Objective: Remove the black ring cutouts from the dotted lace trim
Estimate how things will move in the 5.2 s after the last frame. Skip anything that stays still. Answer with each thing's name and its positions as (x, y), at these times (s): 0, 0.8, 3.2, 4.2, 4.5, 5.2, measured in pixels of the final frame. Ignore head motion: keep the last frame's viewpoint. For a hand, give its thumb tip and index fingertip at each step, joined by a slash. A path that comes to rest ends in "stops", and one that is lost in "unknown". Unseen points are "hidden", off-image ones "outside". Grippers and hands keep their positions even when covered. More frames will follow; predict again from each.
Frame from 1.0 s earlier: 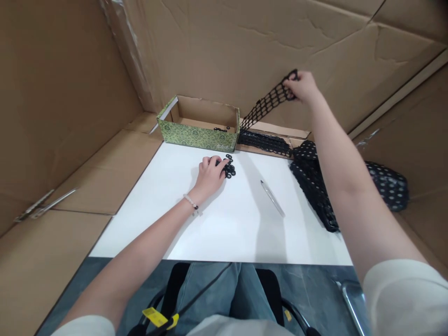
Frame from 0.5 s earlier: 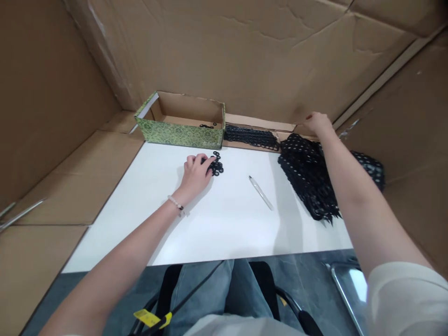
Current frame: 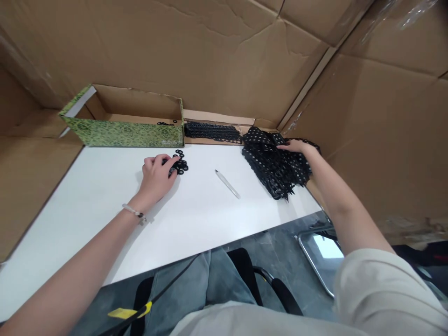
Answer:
black dotted lace strip: hidden (313, 121) (217, 193) (201, 174) (171, 205) (168, 212)
left hand: (175, 169)/(178, 159) (175, 168)/(178, 159) (198, 204)/(189, 201) (198, 176)/(197, 167) unknown
right hand: (277, 147)/(284, 147) (322, 113)/(318, 115) (246, 179)/(257, 168) (205, 199)/(200, 182) (225, 192)/(210, 191) (227, 176)/(220, 174)

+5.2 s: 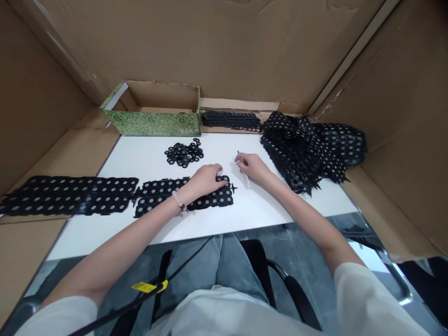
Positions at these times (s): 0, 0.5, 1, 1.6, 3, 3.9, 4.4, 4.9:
black dotted lace strip: (183, 194) (184, 191) (186, 190) (187, 189) (196, 189) (199, 191) (204, 188) (205, 189)
white pen-shaped craft tool: (244, 170) (254, 166) (249, 171) (248, 171) (252, 166) (248, 168) (256, 163) (251, 166)
left hand: (227, 182)/(223, 173) (222, 174)/(221, 176) (224, 171)/(223, 173) (225, 173)/(224, 176) stops
right hand: (241, 163)/(235, 162) (234, 160)/(233, 166) (230, 171)/(234, 171) (228, 171)/(231, 173) (230, 168)/(235, 171) (228, 171)/(231, 174) (232, 167)/(236, 170) (228, 170)/(233, 173)

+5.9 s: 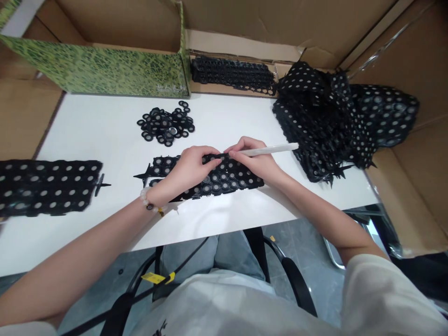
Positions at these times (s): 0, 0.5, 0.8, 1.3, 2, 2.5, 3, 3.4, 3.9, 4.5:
black dotted lace strip: (206, 177) (207, 177) (209, 176) (214, 177) (216, 178) (220, 178) (220, 178) (221, 179) (229, 178) (228, 178)
white pen-shaped craft tool: (262, 151) (258, 154) (258, 154) (260, 150) (254, 156) (260, 151) (255, 157) (254, 157) (268, 147) (253, 156)

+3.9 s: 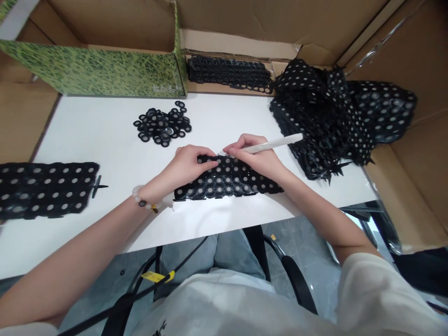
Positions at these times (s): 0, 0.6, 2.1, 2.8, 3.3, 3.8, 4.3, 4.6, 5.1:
black dotted lace strip: (227, 177) (226, 177) (234, 178) (238, 178) (240, 179) stops
white pen-shaped craft tool: (264, 146) (250, 156) (256, 151) (264, 146) (257, 152) (250, 157) (250, 155) (254, 153) (248, 158)
right hand: (227, 151)/(235, 156) (221, 153)/(229, 159) (222, 155)/(231, 159) (226, 152)/(236, 157) (221, 156)/(231, 160) (219, 158)/(229, 163) (220, 156)/(230, 161) (221, 156)/(232, 161) (216, 158)/(227, 163)

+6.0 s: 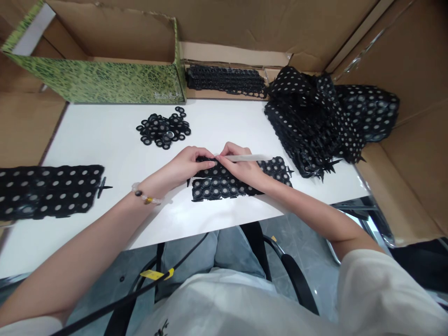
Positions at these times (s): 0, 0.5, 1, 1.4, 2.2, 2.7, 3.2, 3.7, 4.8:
white pen-shaped craft tool: (244, 158) (249, 149) (252, 147) (248, 154) (250, 141) (239, 148) (232, 157) (237, 149) (229, 150)
left hand: (219, 165)/(217, 165) (219, 164)/(216, 165) (220, 164)/(217, 166) (218, 162)/(215, 165) (207, 166)/(202, 168) (206, 162)/(202, 166) (207, 163)/(206, 164) (206, 164)/(203, 165) (199, 164)/(194, 168)
right hand: (213, 156)/(224, 161) (217, 154)/(229, 160) (218, 153)/(231, 158) (215, 154)/(227, 161) (216, 149)/(226, 152) (207, 152)/(217, 156) (202, 156)/(213, 161) (204, 152)/(218, 157) (195, 153)/(209, 158)

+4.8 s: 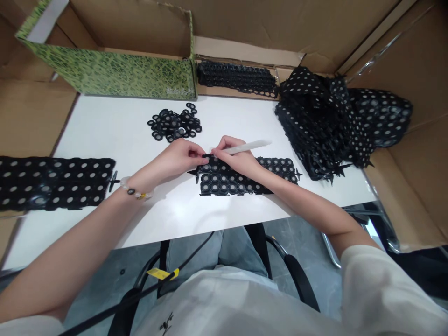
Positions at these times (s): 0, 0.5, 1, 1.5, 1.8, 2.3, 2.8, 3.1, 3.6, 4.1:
black dotted lace strip: (247, 176) (247, 177) (248, 177) (247, 176) (247, 176) (242, 176) (241, 175) (239, 175) (236, 176) (235, 175)
left hand: (210, 162)/(204, 165) (214, 162)/(206, 166) (211, 169)/(196, 172) (211, 170)/(197, 171) (212, 172)/(195, 170) (214, 171)/(196, 171) (213, 171)/(199, 170) (210, 171)/(194, 170) (214, 172)/(197, 172) (215, 169)/(201, 168)
right hand: (208, 150)/(220, 155) (207, 151)/(220, 155) (209, 156)/(221, 160) (208, 160)/(217, 163) (216, 156)/(226, 160) (213, 159)/(223, 163) (208, 160)/(219, 165) (213, 159)/(223, 162) stops

